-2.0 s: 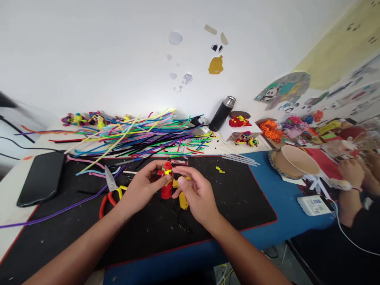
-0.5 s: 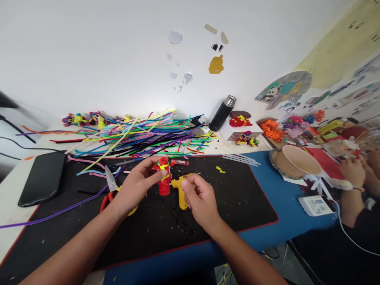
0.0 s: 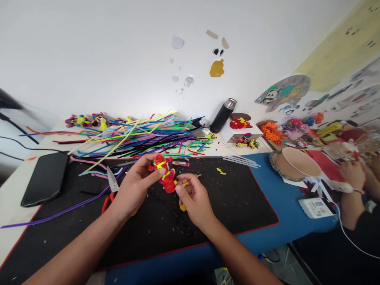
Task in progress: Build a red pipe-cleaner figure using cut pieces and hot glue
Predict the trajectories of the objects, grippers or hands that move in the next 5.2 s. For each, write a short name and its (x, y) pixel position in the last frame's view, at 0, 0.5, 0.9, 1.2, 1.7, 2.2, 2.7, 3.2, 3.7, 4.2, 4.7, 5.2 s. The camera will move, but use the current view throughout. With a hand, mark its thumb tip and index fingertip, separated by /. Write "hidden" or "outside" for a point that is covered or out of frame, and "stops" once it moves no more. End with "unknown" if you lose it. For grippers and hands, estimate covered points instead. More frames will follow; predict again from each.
red pipe-cleaner figure: (164, 173) (167, 173) (174, 173) (179, 173) (178, 176) (174, 179) (168, 178) (169, 175) (166, 177) (166, 176) (169, 176) (171, 180)
left hand: (166, 168)/(161, 160) (170, 170)/(163, 162) (154, 159)/(156, 152) (152, 155)/(157, 152) (162, 165)/(169, 163) (169, 173)/(172, 169) (168, 170)/(168, 167) (158, 161)/(163, 164) (160, 168)/(164, 167) (163, 168)/(164, 170) (167, 172)/(166, 170) (169, 174)/(169, 171)
right hand: (176, 186)/(176, 181) (171, 187)/(173, 185) (182, 180)/(179, 184) (189, 179)/(185, 194) (188, 181)/(176, 195) (182, 185)/(170, 198) (176, 186)/(167, 196) (175, 184)/(170, 197) (173, 186)/(166, 198) (174, 185)/(169, 198) (175, 186)/(172, 197) (187, 175)/(181, 180)

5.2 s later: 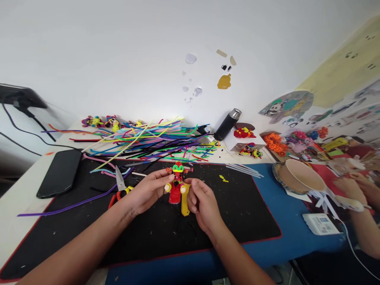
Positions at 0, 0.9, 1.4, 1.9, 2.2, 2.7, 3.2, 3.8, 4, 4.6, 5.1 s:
red pipe-cleaner figure: (177, 183) (179, 189) (180, 190) (180, 189) (176, 175) (178, 178) (183, 177) (182, 178) (181, 178) stops
left hand: (176, 177)/(175, 174) (181, 182)/(181, 180) (182, 183)/(181, 180) (181, 182)/(181, 179) (176, 172)/(173, 171) (178, 172)/(178, 172) (175, 168)/(171, 165) (175, 170)/(169, 169) stops
right hand: (193, 179)/(185, 183) (192, 178)/(190, 182) (193, 178)/(191, 183) (193, 178)/(190, 183) (190, 182)/(183, 187) (181, 184)/(180, 193) (185, 183)/(186, 192) (184, 185)/(184, 193) (183, 185)/(184, 194) stops

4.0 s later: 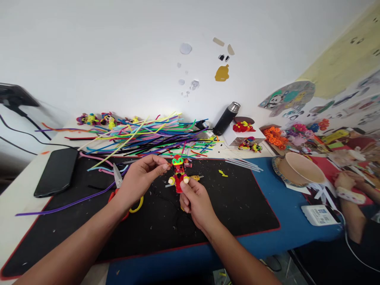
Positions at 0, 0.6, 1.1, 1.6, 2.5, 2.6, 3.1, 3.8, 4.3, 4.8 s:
right hand: (181, 181)/(183, 189) (181, 181)/(182, 189) (179, 182)/(182, 192) (178, 184)/(182, 193) (176, 187)/(180, 195) (177, 187)/(180, 195) (179, 185)/(184, 196) stops

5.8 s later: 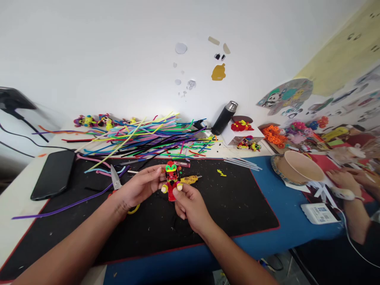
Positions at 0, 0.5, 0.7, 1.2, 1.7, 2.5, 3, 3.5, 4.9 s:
right hand: (173, 188)/(174, 196) (173, 189)/(173, 195) (173, 190)/(173, 196) (173, 190)/(173, 196) (173, 190)/(174, 196) (173, 190)/(173, 196) (174, 189)/(174, 195) (176, 187)/(178, 197) (179, 183)/(181, 192)

